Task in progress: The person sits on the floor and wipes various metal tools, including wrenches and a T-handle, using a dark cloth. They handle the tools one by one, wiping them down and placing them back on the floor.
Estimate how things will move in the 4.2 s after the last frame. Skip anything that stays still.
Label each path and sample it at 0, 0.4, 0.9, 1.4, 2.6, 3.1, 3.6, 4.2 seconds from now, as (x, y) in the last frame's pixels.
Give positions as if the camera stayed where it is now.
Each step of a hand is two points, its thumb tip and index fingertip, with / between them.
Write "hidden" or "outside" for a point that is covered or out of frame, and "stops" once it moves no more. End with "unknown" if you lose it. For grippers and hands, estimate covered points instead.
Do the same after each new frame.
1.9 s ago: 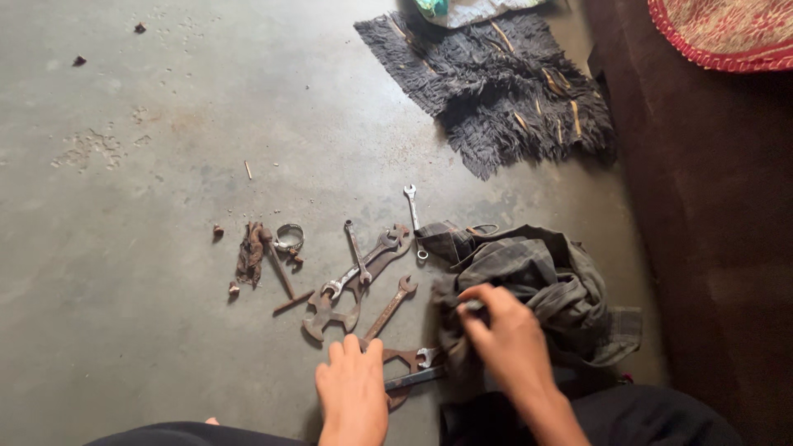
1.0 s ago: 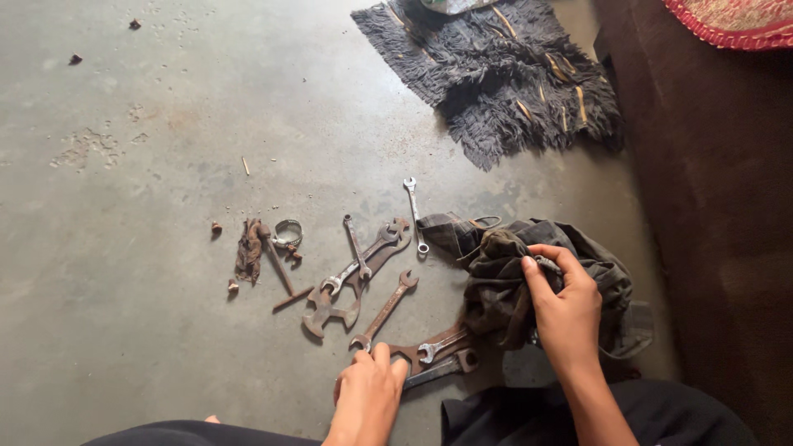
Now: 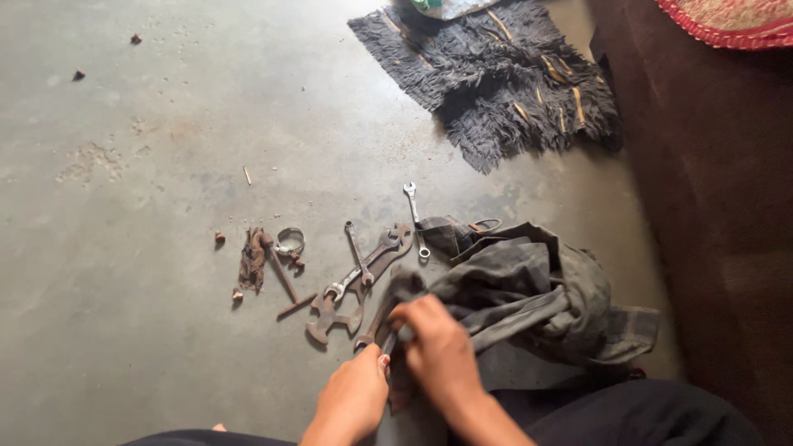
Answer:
dark grey cloth: (527, 295) (536, 295) (542, 309) (541, 298) (527, 310) (527, 294) (522, 294) (524, 304)
long dark ring wrench: (388, 341) (384, 315) (371, 327) stops
flat rusty spanner with hexagonal hole: (410, 364) (410, 364) (410, 364) (423, 359) (400, 322) (390, 345) (385, 354) (379, 363)
short silver open-end wrench: (429, 357) (429, 357) (429, 357) (445, 355) hidden (398, 358) (394, 362) (389, 365)
left hand: (380, 356)/(374, 368) (369, 343)/(349, 326) (427, 385)/(415, 347) (437, 359)/(419, 351) (401, 372)/(379, 368) (403, 373)/(376, 374) (399, 375)/(375, 371) (401, 373)/(371, 366)
right hand: (416, 333)/(400, 310) (456, 303)/(447, 284) (496, 338)/(500, 326) (500, 319)/(507, 312) (422, 369)/(402, 352) (429, 325)/(423, 304) (412, 348)/(404, 331) (401, 348)/(398, 329)

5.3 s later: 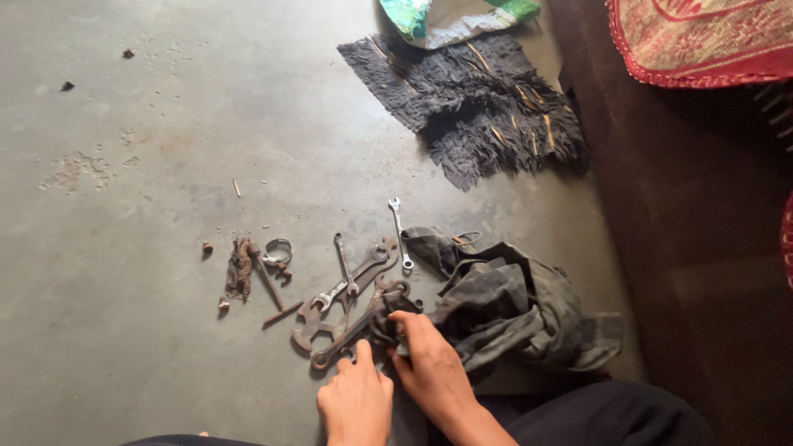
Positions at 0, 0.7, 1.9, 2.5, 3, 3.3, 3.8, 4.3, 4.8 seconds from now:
dark grey cloth: (511, 310) (529, 305) (519, 318) (520, 321) (525, 316) (530, 315) (538, 316) (508, 317) (503, 320)
flat rusty spanner with hexagonal hole: hidden (399, 344) hidden hidden (395, 367) (407, 346) (405, 351) hidden hidden
short silver open-end wrench: hidden (409, 347) hidden hidden hidden (387, 355) stops
large rusty multi-size spanner: (346, 295) (346, 295) (346, 295) (346, 295) (346, 295) (346, 295) (346, 295) (372, 278) (367, 282)
left hand: (382, 373)/(360, 355) (383, 369)/(354, 356) (377, 372)/(364, 361) (381, 377)/(369, 371) (385, 372)/(374, 363) (389, 374)/(377, 371) (390, 378)/(369, 366) (347, 359)/(331, 326) (343, 357)/(328, 333)
right hand: (394, 355)/(393, 321) (430, 325)/(428, 305) (419, 364)/(396, 345) (407, 358)/(395, 343) (421, 349)/(405, 331) (442, 316)/(438, 296) (442, 321)/(436, 299) (389, 342)/(368, 324) (394, 331)/(371, 315)

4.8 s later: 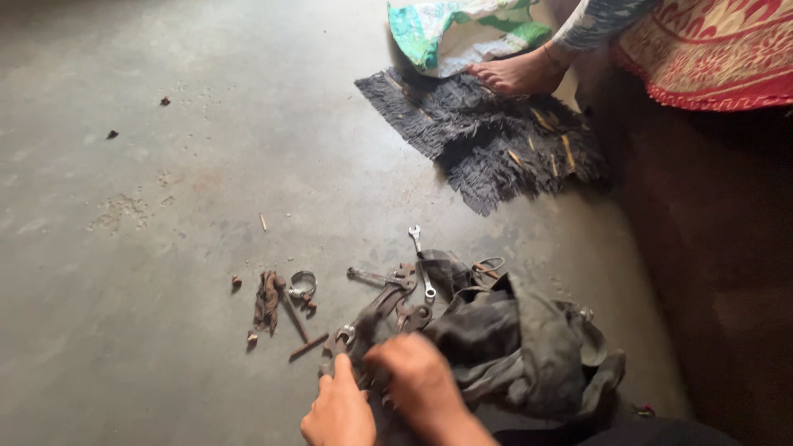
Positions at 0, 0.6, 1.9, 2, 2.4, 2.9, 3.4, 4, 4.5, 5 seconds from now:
dark grey cloth: (514, 347) (523, 340) (512, 343) (502, 351) (499, 345) (511, 345) (510, 344) (511, 350) (513, 343) (488, 349)
long dark ring wrench: hidden (383, 349) (358, 348) (364, 332) (374, 327) (347, 380) (352, 372) (342, 385) (369, 377) hidden
large rusty multi-size spanner: (378, 312) (362, 323) (362, 323) (362, 323) (362, 323) (362, 323) (362, 323) (362, 323) (362, 323) (368, 318)
left hand: (358, 387)/(343, 362) (366, 388)/(343, 371) (379, 397)/(345, 377) (377, 403)/(346, 383) (373, 396)/(346, 379) (373, 394)/(353, 398) (374, 391)/(352, 397) (382, 397)/(363, 404) (390, 399)/(365, 394) (385, 400)/(360, 393)
right hand: (406, 360)/(383, 345) (421, 326)/(411, 313) (397, 344)/(395, 333) (371, 375)/(359, 362) (385, 382)/(355, 348) (406, 345)/(385, 326) (398, 345)/(382, 326) (390, 349)/(376, 333) (391, 326)/(379, 313) (366, 347)/(357, 343)

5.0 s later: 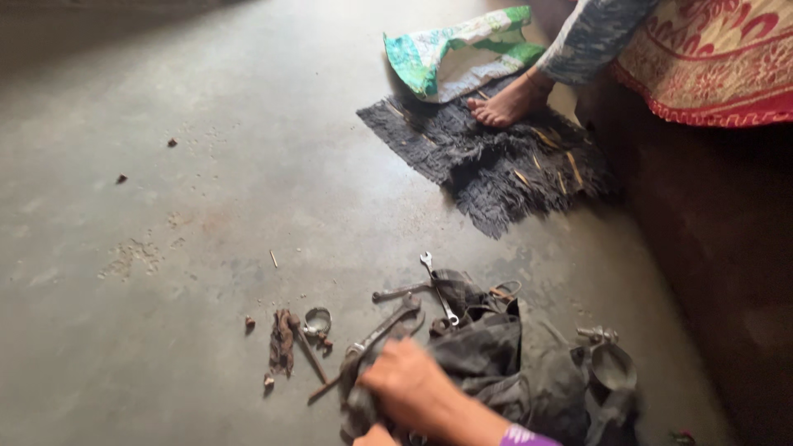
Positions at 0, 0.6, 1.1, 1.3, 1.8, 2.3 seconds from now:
dark grey cloth: (514, 369) (516, 359) (533, 364) (520, 367) (531, 359) (594, 326)
long dark ring wrench: hidden hidden hidden (437, 342) (437, 342) (407, 363)
large rusty multi-size spanner: (390, 341) (390, 325) (406, 329) (406, 335) (397, 339) (370, 345)
left hand: (406, 420)/(381, 413) (403, 415)/(381, 410) (394, 408)/(363, 396) (385, 410)/(362, 392) (393, 407)/(372, 407) (395, 401)/(375, 398)
right hand: (389, 370)/(379, 366) (386, 358)/(383, 353) (415, 356)/(404, 345) (413, 375)/(398, 363) (447, 368)/(431, 361) (561, 290)/(560, 263)

